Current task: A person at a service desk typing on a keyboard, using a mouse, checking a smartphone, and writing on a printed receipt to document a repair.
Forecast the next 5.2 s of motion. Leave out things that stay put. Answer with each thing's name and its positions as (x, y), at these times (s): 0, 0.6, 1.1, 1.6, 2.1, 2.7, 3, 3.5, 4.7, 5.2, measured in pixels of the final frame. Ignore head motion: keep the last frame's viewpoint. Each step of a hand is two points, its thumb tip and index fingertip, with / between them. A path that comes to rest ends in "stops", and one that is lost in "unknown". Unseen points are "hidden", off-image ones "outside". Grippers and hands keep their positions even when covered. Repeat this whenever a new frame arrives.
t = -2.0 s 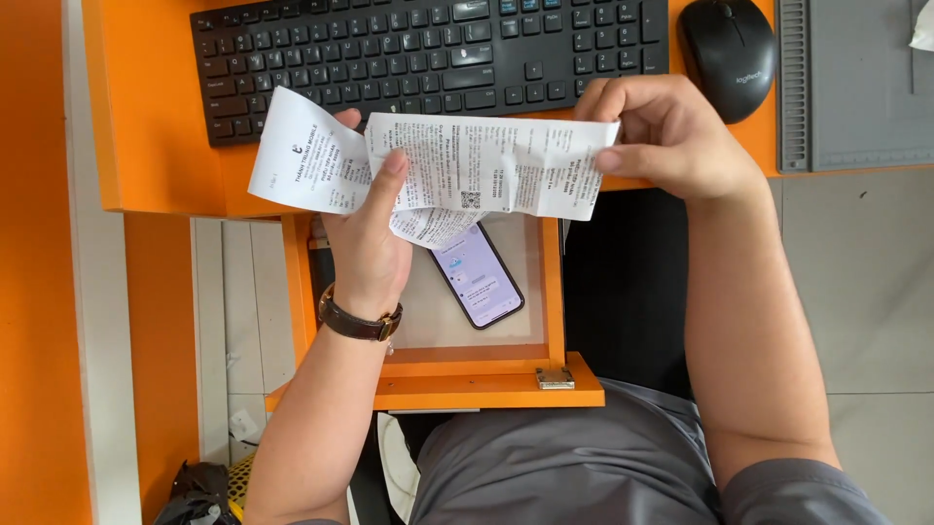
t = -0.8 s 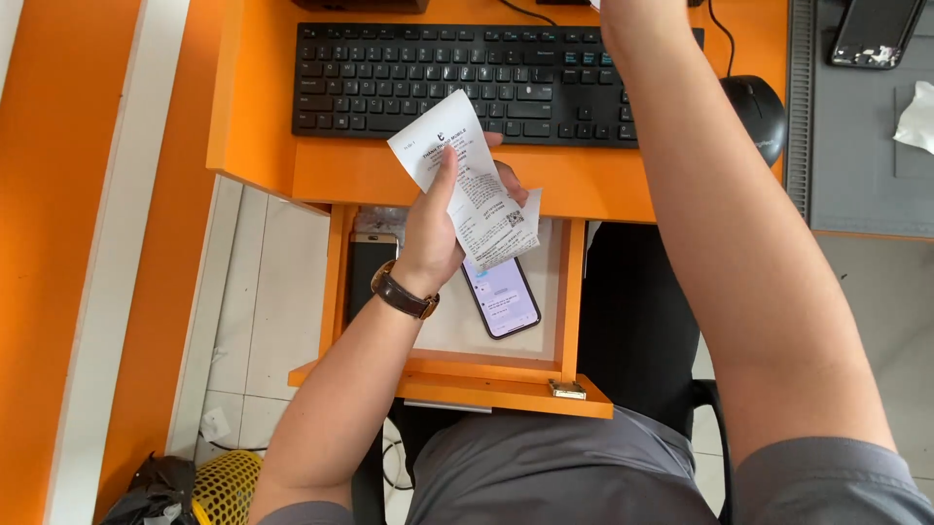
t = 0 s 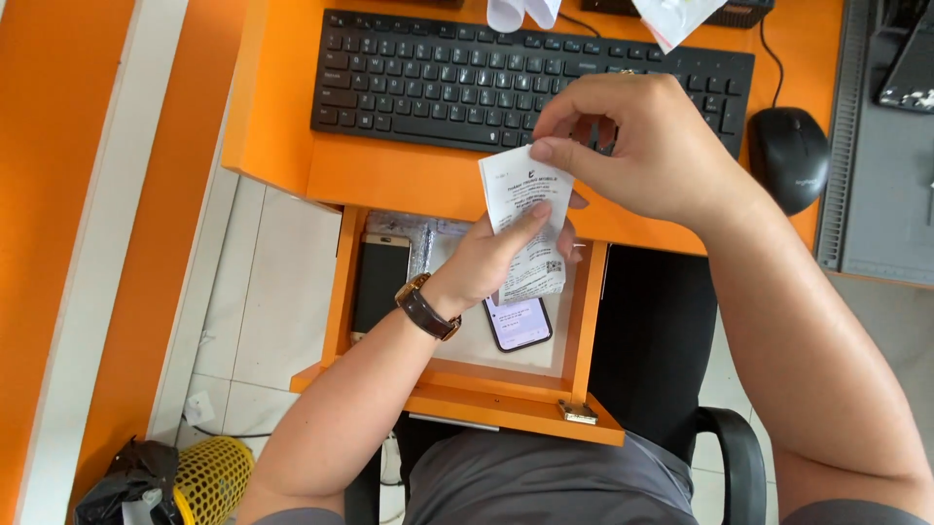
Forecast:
bunch of printed receipts: (528, 219) (539, 239) (504, 212) (492, 209) (496, 211) (496, 213) (497, 212) (497, 216) (502, 212) (493, 210)
black wired mouse: (790, 157) (777, 149) (780, 147) (791, 144) (787, 138) (783, 139) (785, 137) (787, 138) (771, 143) (797, 144)
left hand: (542, 205)/(578, 203) (564, 226)/(580, 226) (533, 198)/(548, 190) (517, 189)/(532, 178) (526, 194)/(536, 184) (524, 195)/(537, 185) (526, 194)/(537, 184) (529, 198)/(539, 188) (533, 194)/(547, 180) (524, 193)/(536, 183)
right hand: (541, 140)/(544, 136) (760, 143)/(801, 105) (758, 151)/(807, 108) (766, 147)/(796, 105) (760, 145)/(786, 107) (763, 151)/(783, 108) (763, 145)/(786, 103) (763, 146)/(789, 105) (757, 151)/(786, 98) (773, 150)/(802, 111)

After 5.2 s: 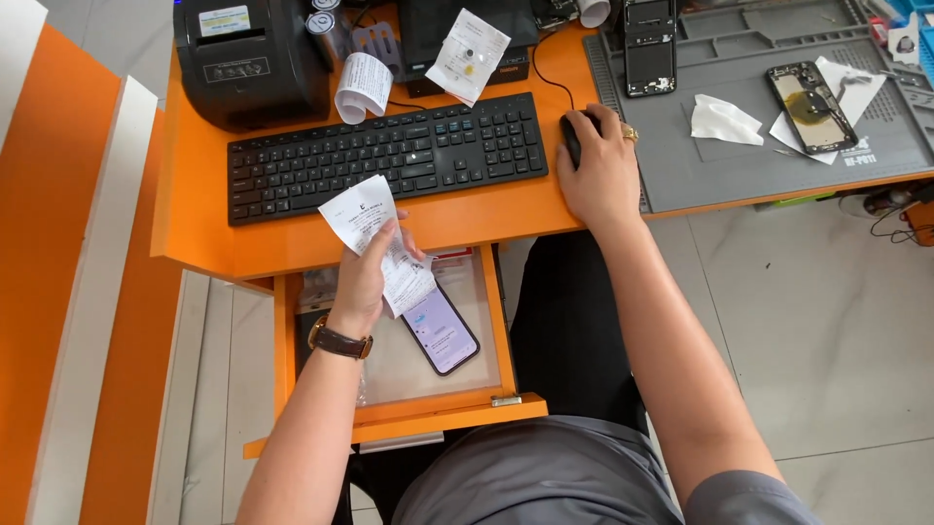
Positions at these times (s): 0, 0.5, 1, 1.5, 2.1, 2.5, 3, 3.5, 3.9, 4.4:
black wired mouse: (581, 139) (582, 137) (576, 140) (564, 141) stops
left hand: (393, 223)/(407, 216) (391, 222)/(403, 216) (392, 223)/(405, 217) (393, 223)/(409, 213) (394, 223)/(409, 213) (394, 223)/(409, 213) (395, 223)/(410, 213) (393, 223)/(409, 214) (394, 224)/(410, 214) (371, 216)/(392, 208)
right hand: (564, 147)/(571, 117) (563, 144)/(571, 113) (548, 155)/(561, 119) (557, 155)/(555, 117) (558, 155)/(555, 119) (544, 161)/(554, 119) (543, 159)/(555, 120) (554, 152)/(552, 118) (543, 155)/(554, 120) (553, 143)/(558, 117)

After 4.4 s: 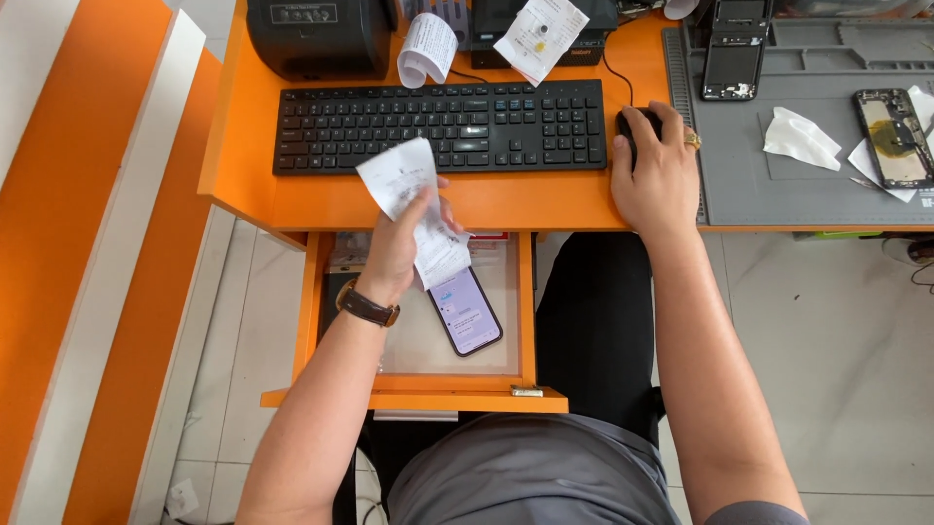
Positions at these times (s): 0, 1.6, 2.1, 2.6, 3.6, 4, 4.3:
bunch of printed receipts: (416, 210) (354, 211) (344, 212) (347, 217) (348, 208) (401, 225) (403, 224)
long printed receipt: hidden hidden hidden (258, 73) (391, 354) (406, 208) (396, 213)
left hand: (422, 186)/(443, 181) (329, 182)/(383, 173) (292, 186)/(364, 165) (296, 182)/(354, 169) (296, 184)/(373, 163) (426, 238)/(432, 208) (419, 263)/(427, 228)

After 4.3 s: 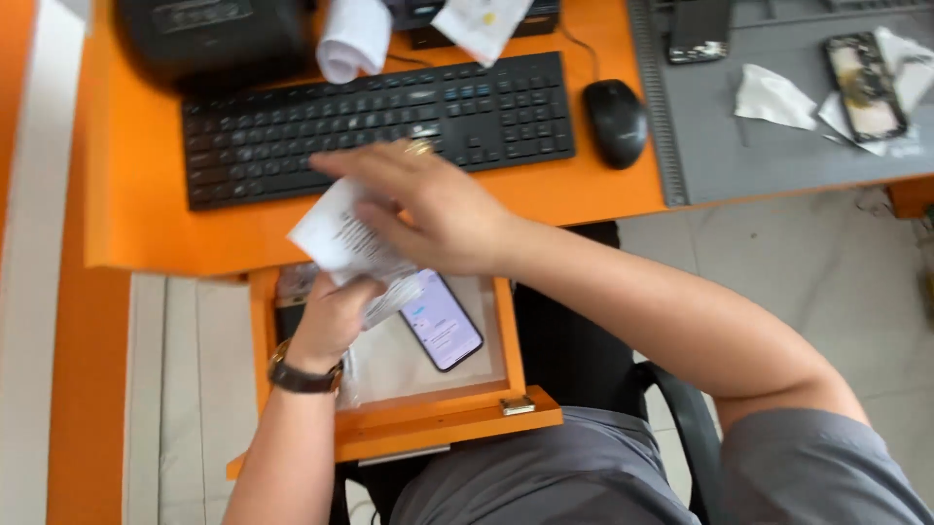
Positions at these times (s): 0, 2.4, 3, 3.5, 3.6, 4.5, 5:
bunch of printed receipts: (358, 248) (366, 249) (455, 297) (478, 312) (478, 311) (469, 324) (462, 318)
blue stapler: hidden hidden (527, 262) (518, 287) (515, 291) (507, 300) (508, 292)
left hand: (384, 280)/(385, 239) (302, 229)/(410, 208) (444, 325)/(484, 321) (473, 322)/(499, 306) (471, 320)/(497, 316) (467, 338)/(497, 331) (465, 329)/(494, 314)
right hand: (359, 206)/(319, 160) (628, 140)/(615, 93) (506, 308)/(480, 258) (505, 331)/(484, 292) (500, 328)/(483, 294) (511, 346)/(466, 298) (516, 340)/(468, 282)

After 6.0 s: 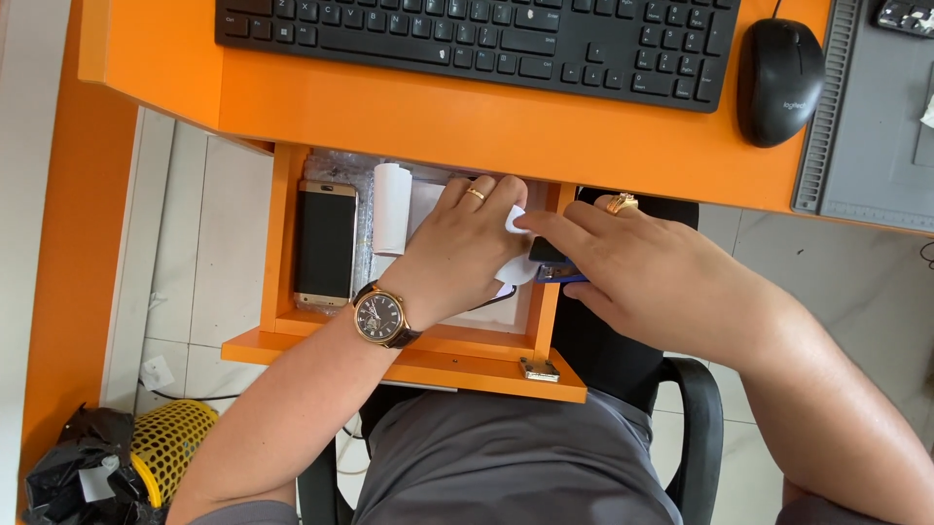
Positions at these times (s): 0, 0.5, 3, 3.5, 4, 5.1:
bunch of printed receipts: (474, 241) (472, 239) (440, 88) (429, 97) (452, 81) (603, 78)
left hand: (508, 256)/(515, 250) (504, 262)/(540, 229) (432, 92)/(404, 69) (412, 59)/(326, 22) (475, 133)/(450, 86) (568, 116)/(581, 99)
right hand: (574, 294)/(528, 226) (598, 262)/(537, 234) unknown

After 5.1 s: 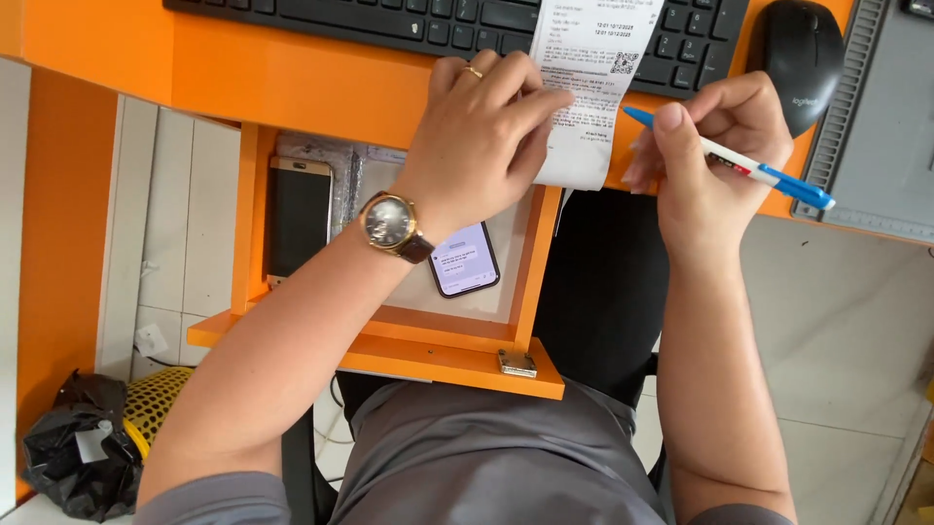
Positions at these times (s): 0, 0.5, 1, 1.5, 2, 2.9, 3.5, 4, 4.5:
bunch of printed receipts: (587, 80) (549, 69) (536, 57) (537, 62) (533, 64) (535, 66) (532, 67) (535, 70) (536, 90)
blue and white pen: (730, 159) (668, 151) (643, 128) (640, 116) (633, 115) (639, 112) (636, 112) (644, 116) (683, 140)
left hand: (548, 119)/(562, 102) (518, 124)/(535, 108) (529, 123)/(544, 93) (538, 138)/(545, 94) (540, 137)/(544, 95) (541, 136)/(545, 92) (540, 135)/(544, 93) (542, 137)/(546, 95) (533, 153)/(528, 124)
right hand: (667, 100)/(691, 123) (597, 91)/(625, 118) (566, 78)/(597, 107) (576, 85)/(601, 116) (568, 79)/(592, 112) (576, 85)/(596, 112) (578, 83)/(597, 107) (584, 85)/(601, 112) (606, 81)/(635, 111)

